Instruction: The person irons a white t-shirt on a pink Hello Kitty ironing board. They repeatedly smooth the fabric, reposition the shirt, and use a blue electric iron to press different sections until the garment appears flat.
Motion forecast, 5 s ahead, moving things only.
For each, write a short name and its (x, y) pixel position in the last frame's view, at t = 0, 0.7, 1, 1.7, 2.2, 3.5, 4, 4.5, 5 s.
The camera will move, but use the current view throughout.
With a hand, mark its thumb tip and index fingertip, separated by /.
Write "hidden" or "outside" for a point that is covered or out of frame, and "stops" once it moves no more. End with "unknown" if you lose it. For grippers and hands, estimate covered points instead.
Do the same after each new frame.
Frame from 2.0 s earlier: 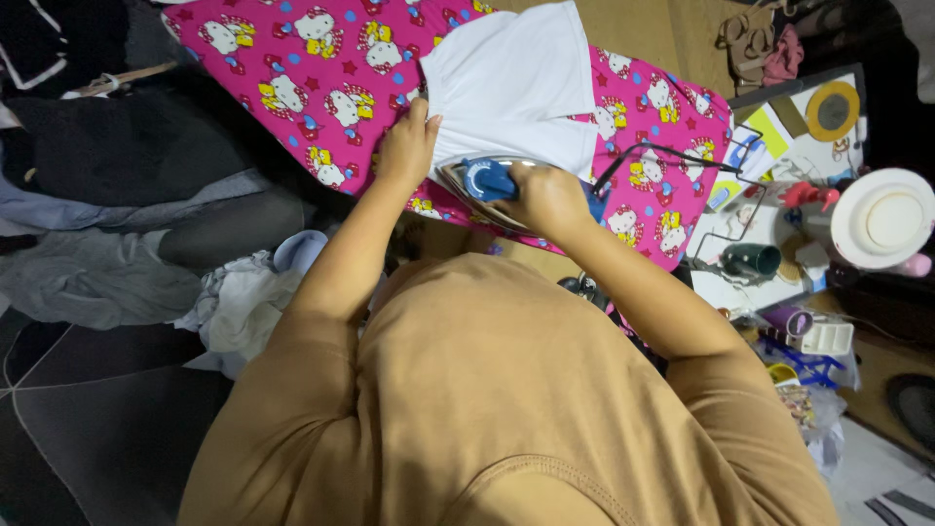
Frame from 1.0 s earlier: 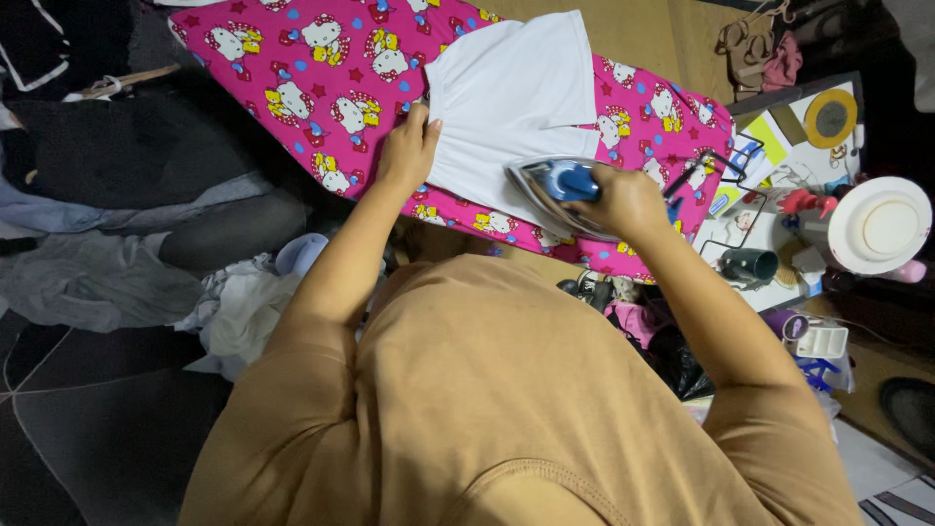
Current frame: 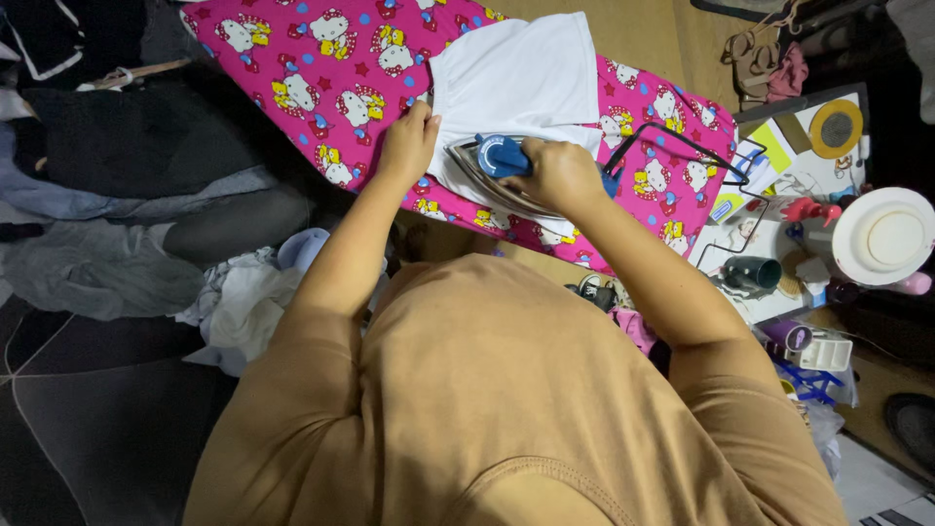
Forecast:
blue electric iron: (517, 171) (595, 196) (636, 216) (557, 164) (621, 191) (585, 205) (521, 196) (598, 218) (514, 194)
left hand: (438, 119)/(426, 119) (438, 118)/(426, 120) (441, 121)/(428, 124) (438, 120)/(428, 122) (447, 137)/(425, 131) (438, 143)/(426, 145) stops
right hand: (506, 187)/(530, 163) (582, 202)/(610, 177) (625, 218)/(660, 210) (542, 174)/(569, 149) (610, 199)/(643, 177) (579, 226)/(602, 204) (510, 210)/(531, 186) (590, 231)/(614, 207) (502, 206)/(523, 182)

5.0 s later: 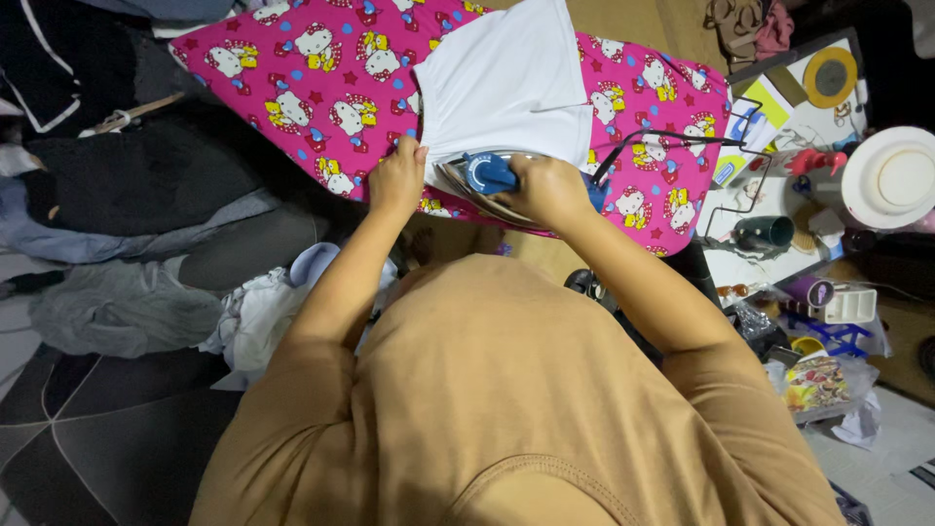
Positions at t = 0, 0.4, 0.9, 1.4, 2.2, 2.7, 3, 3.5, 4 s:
blue electric iron: (505, 186) (608, 192) (550, 170) (513, 161) (607, 179) (595, 167) (572, 166) (539, 152) (540, 164)
right hand: (495, 199)/(513, 172) (595, 198)/(626, 182) (540, 183)/(558, 153) (500, 173)/(523, 148) (598, 186)/(624, 159) (587, 173)/(618, 154) (564, 181)/(584, 150) (528, 162)/(553, 134) (531, 185)/(552, 158)

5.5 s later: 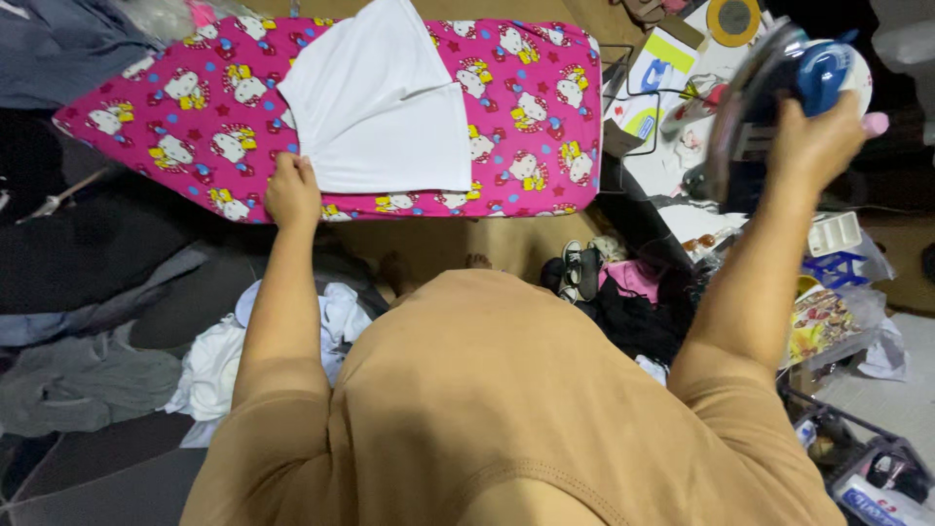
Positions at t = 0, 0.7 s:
blue electric iron: (782, 110) (660, 122)
right hand: (786, 108)/(827, 98) (659, 99)/(691, 100)

